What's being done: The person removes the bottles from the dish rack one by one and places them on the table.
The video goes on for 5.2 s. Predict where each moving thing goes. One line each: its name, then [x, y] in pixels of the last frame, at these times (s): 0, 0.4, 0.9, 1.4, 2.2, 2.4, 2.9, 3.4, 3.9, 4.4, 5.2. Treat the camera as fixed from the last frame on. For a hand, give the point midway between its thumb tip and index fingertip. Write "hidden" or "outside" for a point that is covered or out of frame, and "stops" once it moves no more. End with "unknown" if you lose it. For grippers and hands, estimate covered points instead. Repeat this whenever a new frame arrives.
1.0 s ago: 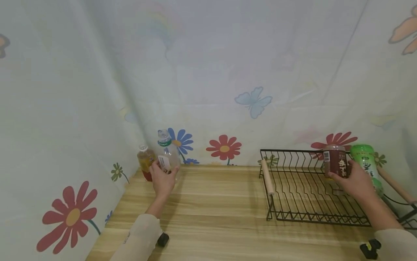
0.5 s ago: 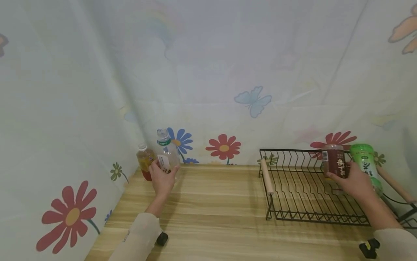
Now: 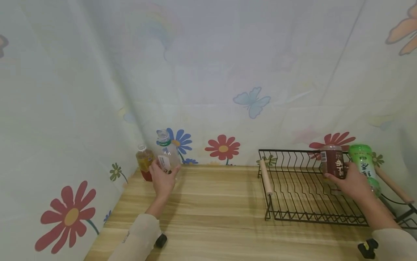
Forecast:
dark red label tea bottle: [334, 167] [334, 167] [332, 165] [324, 158] [295, 153] [286, 155] [268, 163] [259, 169] [255, 172] [253, 173] [252, 174]
left hand: [166, 161] [164, 155] [163, 145] [181, 144] [207, 153] [213, 155] [235, 159] [248, 167] [246, 170] stops
right hand: [330, 168] [330, 168] [328, 166] [318, 159] [289, 155] [282, 158] [267, 165] [257, 169] [253, 171] [251, 173] [249, 174]

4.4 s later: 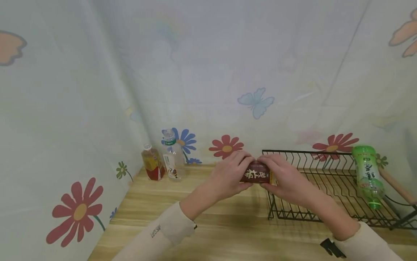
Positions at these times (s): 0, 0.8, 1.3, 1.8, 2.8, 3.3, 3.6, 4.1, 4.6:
dark red label tea bottle: [257, 173] [255, 174] [251, 173] [237, 164] [208, 157] [203, 162] [200, 163] stops
left hand: [249, 172] [248, 172] [246, 172] [230, 165] [205, 157] [200, 161] [197, 163] stops
right hand: [254, 172] [252, 173] [251, 172] [260, 163] [291, 156] [318, 152] [333, 151] [348, 152] [365, 156]

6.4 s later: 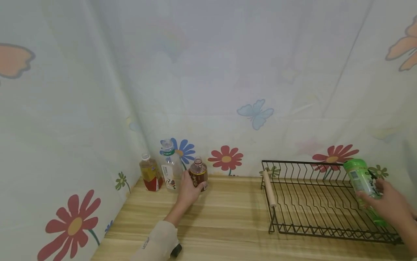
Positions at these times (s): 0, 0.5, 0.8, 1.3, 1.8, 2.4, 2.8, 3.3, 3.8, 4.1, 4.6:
green tea bottle: [364, 187] [365, 188] [365, 187] [367, 186] [364, 179] [336, 166] [318, 162] [292, 165] [271, 172] [264, 177] [262, 179]
left hand: [194, 174] [195, 174] [195, 174] [194, 172] [195, 164] [201, 153] [206, 153] [229, 162] [248, 170] [252, 175] [249, 176]
right hand: [361, 183] [362, 183] [362, 184] [362, 183] [358, 180] [333, 168] [315, 166] [290, 167] [270, 172] [258, 175] [254, 178]

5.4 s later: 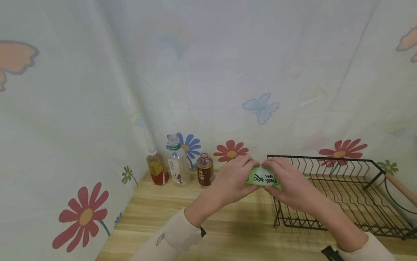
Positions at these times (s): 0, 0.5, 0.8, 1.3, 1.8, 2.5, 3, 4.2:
green tea bottle: [267, 177] [263, 176] [264, 177] [264, 177] [254, 170] [240, 160] [237, 164] [234, 164]
left hand: [254, 175] [252, 175] [253, 174] [253, 175] [241, 170] [234, 163] [232, 164] [229, 166]
right hand: [258, 176] [256, 176] [257, 176] [258, 176] [263, 171] [291, 196] [297, 214] [301, 221]

